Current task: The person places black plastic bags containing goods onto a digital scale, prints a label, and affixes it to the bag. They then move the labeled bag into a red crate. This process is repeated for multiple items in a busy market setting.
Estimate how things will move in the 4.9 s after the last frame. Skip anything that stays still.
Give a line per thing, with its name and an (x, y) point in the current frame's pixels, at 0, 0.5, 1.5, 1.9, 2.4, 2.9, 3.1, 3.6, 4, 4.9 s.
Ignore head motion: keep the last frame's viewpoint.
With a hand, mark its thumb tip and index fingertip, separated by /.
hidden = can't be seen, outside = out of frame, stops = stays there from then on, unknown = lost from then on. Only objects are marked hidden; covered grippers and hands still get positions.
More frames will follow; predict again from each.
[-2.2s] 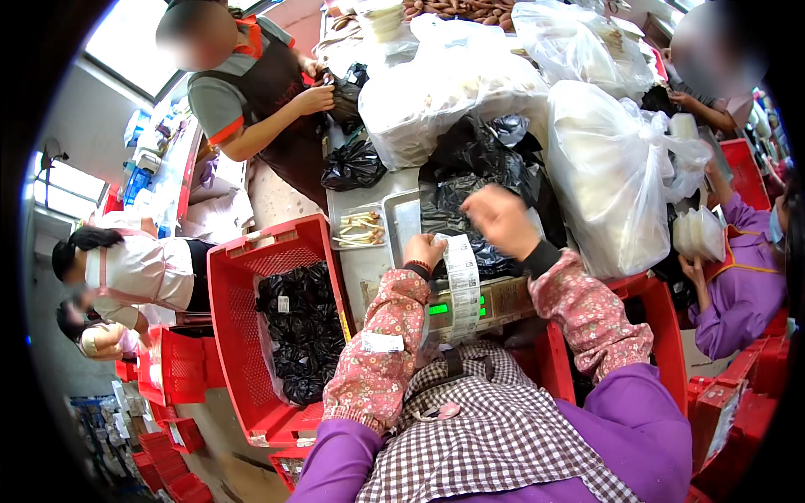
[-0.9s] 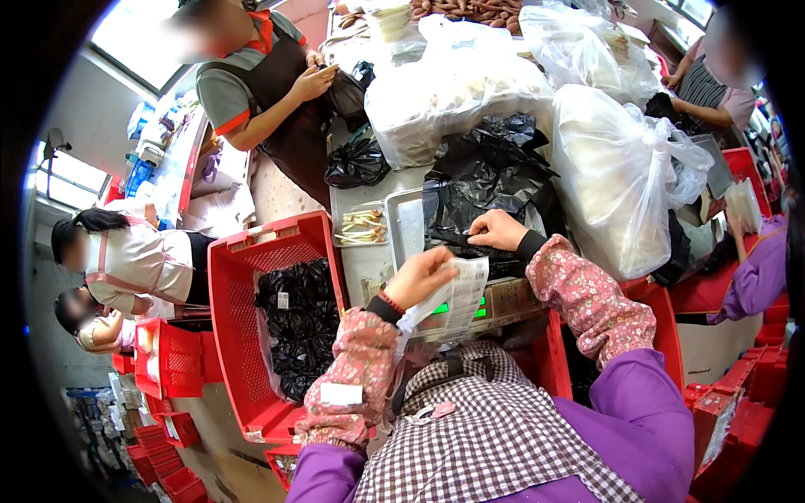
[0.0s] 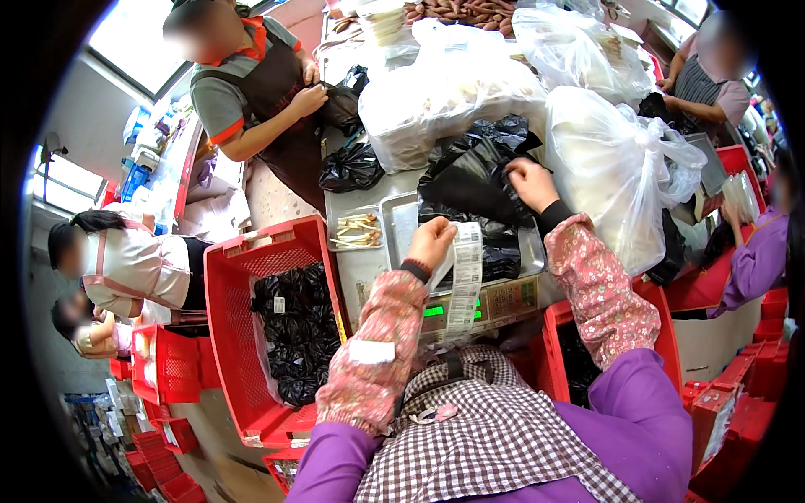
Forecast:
strip of printed white labels: (467, 274) (466, 285) (461, 277) (464, 285) (474, 313) (458, 276) (438, 296) (427, 291) (453, 301) (453, 281)
black plastic bag: (493, 251) (493, 251) (470, 177) (479, 181) hidden hidden hidden hidden hidden hidden
black plastic bag: hidden hidden (484, 232) (484, 232) (484, 232) (473, 170) (490, 180) (490, 180) (490, 180) hidden
left hand: (457, 231)/(452, 237) (440, 248)/(434, 254) (445, 238)/(440, 238) (438, 250)/(434, 257) (473, 306)/(466, 301) (445, 235)/(438, 240) (418, 237)/(418, 249) (414, 238)/(415, 242) (442, 283)/(443, 278) (435, 242)/(436, 241)
right hand: (510, 177)/(507, 174) (470, 258)/(460, 244) (502, 176)/(501, 171) (468, 255)/(459, 242) (473, 255)/(466, 240) (502, 163)/(501, 160) (440, 254)/(436, 247) (435, 251)/(435, 243) (462, 250)/(465, 244) (454, 243)/(451, 231)

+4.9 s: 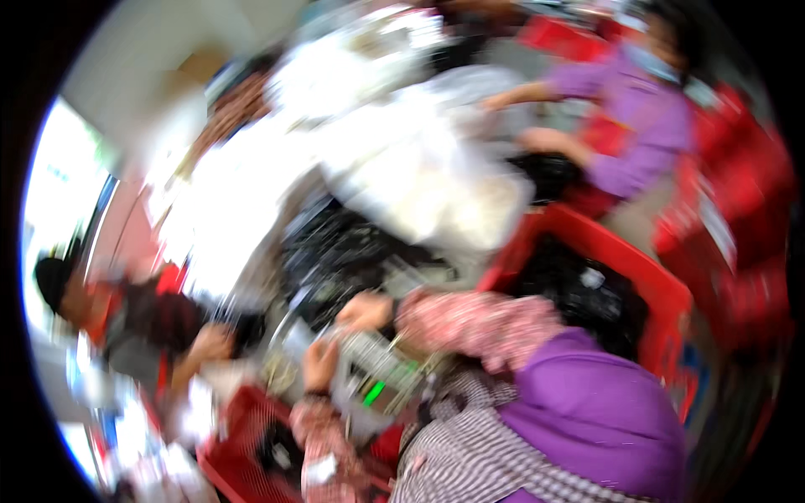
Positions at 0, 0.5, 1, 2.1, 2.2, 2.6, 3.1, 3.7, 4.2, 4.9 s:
strip of printed white labels: (375, 356) (377, 364) (380, 372) (382, 374) (380, 370) (382, 366) (374, 355) (384, 355) (388, 390) (390, 354)
black plastic bag: hidden hidden hidden (341, 301) (335, 297) (321, 280) (314, 277) (314, 277) (314, 277) hidden
black plastic bag: hidden hidden hidden hidden hidden (338, 342) (338, 342) (338, 342) (342, 333) (324, 280)
left hand: (335, 340)/(336, 337) (332, 306)/(328, 304) (332, 319)/(332, 323) (367, 373)/(365, 376) (364, 369)/(361, 367) (360, 359)/(351, 365) (338, 337)/(338, 343) (354, 348)/(350, 357) (373, 385)/(370, 381) (340, 339)/(342, 347)
right hand: (346, 332)/(339, 323) (317, 301)/(322, 296) (348, 343)/(336, 336) (350, 309)/(347, 306) (352, 310)/(348, 305) (341, 279)/(341, 274) (361, 316)/(348, 309) (369, 332)/(353, 325) (360, 318)/(356, 311) (368, 333)/(353, 330)

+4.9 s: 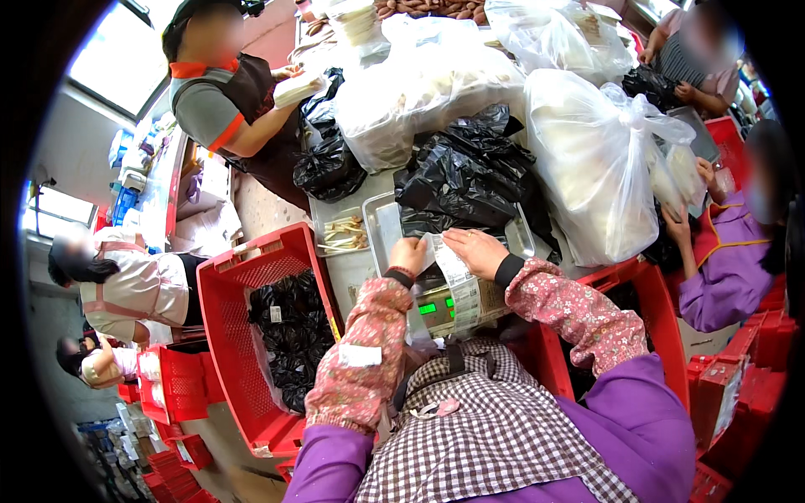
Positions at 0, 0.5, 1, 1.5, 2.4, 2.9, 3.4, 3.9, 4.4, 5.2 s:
strip of printed white labels: (462, 284) (472, 302) (454, 271) (460, 283) (467, 299) (460, 287) (460, 289) (458, 272) (464, 271) (465, 273)
black plastic bag: (434, 224) (434, 224) (449, 175) (463, 171) (463, 171) hidden hidden hidden hidden hidden
black plastic bag: hidden hidden (478, 240) (478, 240) (452, 226) (458, 193) (460, 169) stops
left hand: (428, 241)/(422, 250) (464, 287)/(452, 280) (431, 237)/(425, 234) (421, 253)/(415, 262) (456, 280)/(449, 272) (447, 256)/(434, 259) (458, 249)/(446, 246) (443, 230)/(439, 231) (455, 233)/(447, 227) (461, 235)/(455, 229)
right hand: (460, 252)/(448, 241) (462, 251)/(450, 236) (477, 168)/(477, 167) (462, 253)/(446, 237) (458, 229)/(455, 226) (471, 193)/(471, 195) (466, 226)/(461, 213) (456, 217)/(452, 210) (462, 215)/(460, 210) (457, 197)/(453, 194)

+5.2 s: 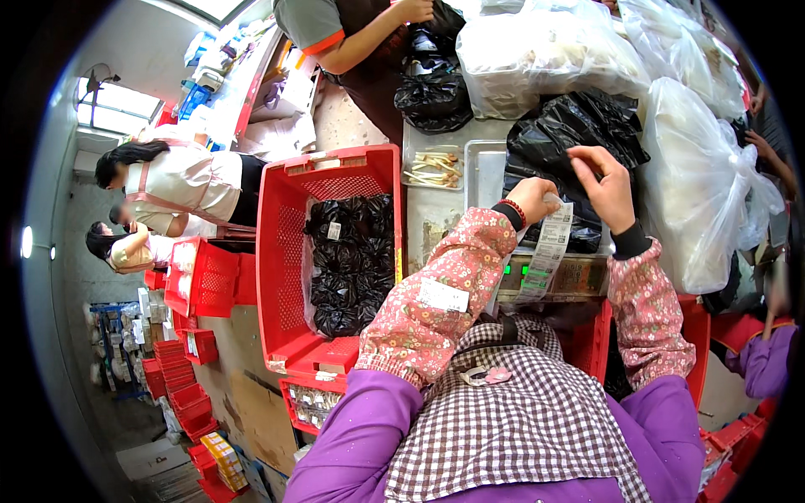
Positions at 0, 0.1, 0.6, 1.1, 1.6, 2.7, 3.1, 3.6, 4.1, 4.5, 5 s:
strip of printed white labels: (550, 246) (542, 257) (551, 241) (553, 242) (551, 246) (526, 281) (518, 278) (524, 281) stops
loose white printed label: (443, 296) (443, 296) (442, 296) (443, 301) (435, 306) (557, 227) (528, 244) (540, 252) (551, 240) (536, 256) (537, 256)
left hand: (558, 207)/(552, 199) (556, 205)/(552, 199) (558, 202)/(554, 194) (561, 204)/(556, 196) (559, 208)/(554, 198) (523, 268)/(535, 250) (519, 260)/(521, 242) (520, 268)/(525, 254) (522, 265)/(526, 263) (525, 269)/(525, 254) (518, 266)/(523, 257)
right hand: (575, 167)/(571, 163) (544, 211)/(540, 207) (467, 306)/(466, 308) (470, 312)/(473, 309) (457, 313)/(457, 313) (566, 244)/(567, 240) (541, 258)/(544, 256) (549, 262)/(558, 264) (564, 247)/(568, 244) (548, 262)/(553, 263) (548, 263)/(553, 266)

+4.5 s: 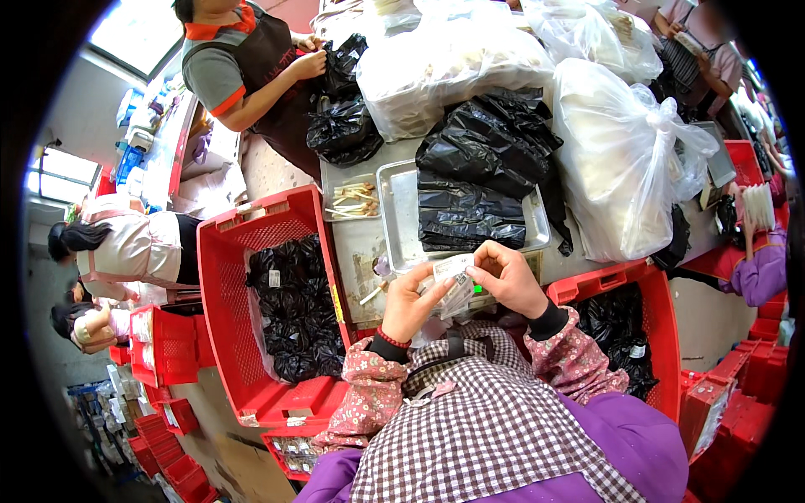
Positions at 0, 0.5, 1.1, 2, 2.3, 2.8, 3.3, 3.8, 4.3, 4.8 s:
strip of printed white labels: (454, 294) (453, 294) (453, 297) (456, 296) (457, 299) (448, 301) (444, 299) (448, 295) (468, 295) (430, 299)
loose white printed label: (453, 267) (455, 266) (454, 268) (458, 269) (456, 279) (453, 278) (429, 247) (453, 248) (365, 374) (355, 319)
left hand: (449, 281)/(447, 266) (442, 279)/(446, 269) (440, 282)/(445, 272) (448, 285)/(449, 272) (447, 285)/(449, 284) (440, 281)/(443, 280) (432, 276)/(422, 256) (442, 275)/(435, 253) (483, 264)/(477, 248) (429, 278)/(434, 263)
right hand: (471, 268)/(477, 268) (472, 269)/(478, 271) (472, 271)/(478, 272) (471, 274)/(480, 274) (475, 278)/(483, 277) (467, 281)/(476, 278) (481, 203)/(477, 191) (468, 240)/(467, 240) (368, 375)/(367, 360) (437, 260)/(443, 242)

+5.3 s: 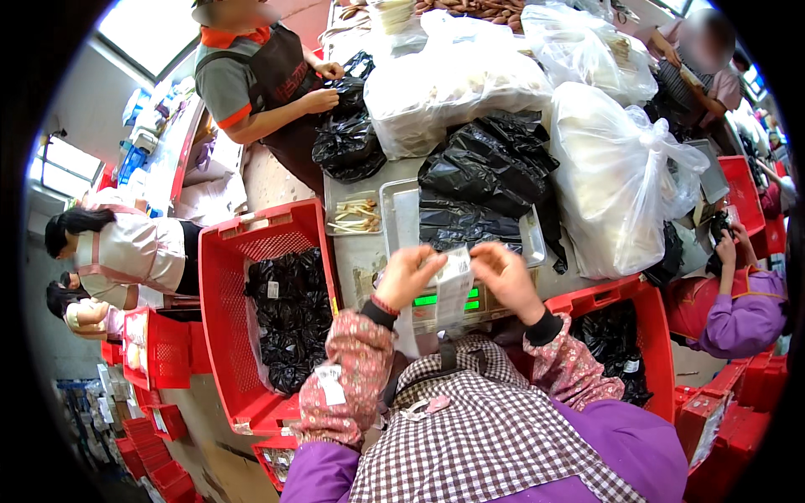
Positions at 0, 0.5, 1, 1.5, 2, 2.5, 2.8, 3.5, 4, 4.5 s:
strip of printed white labels: (453, 287) (467, 273) (462, 300) (471, 265) (444, 274) (453, 271) (462, 284) (466, 286) (456, 301) (457, 292)
black plastic bag: (469, 226) (469, 226) (471, 226) (472, 169) (490, 167) (490, 167) (490, 167) (490, 167) (490, 167) hidden
black plastic bag: hidden hidden hidden (511, 207) (511, 207) (511, 207) (511, 207) (473, 222) (474, 196) (487, 169)
left hand: (444, 259)/(436, 262) (447, 224)/(439, 228) (457, 288)/(458, 283) (460, 221)/(451, 226) (424, 229)/(419, 229) (427, 250)/(419, 248) (449, 242)/(447, 244) (444, 269)/(456, 260) (441, 278)/(452, 271) (432, 267)/(439, 243)
right hand: (474, 263)/(474, 258) (475, 246)/(469, 229) (485, 233)/(487, 229) (500, 179)/(500, 178) (453, 248)/(445, 231) (457, 241)/(451, 226) (464, 249)/(460, 227) (474, 229)/(472, 224) (476, 207)/(476, 208) (457, 264)/(452, 264)

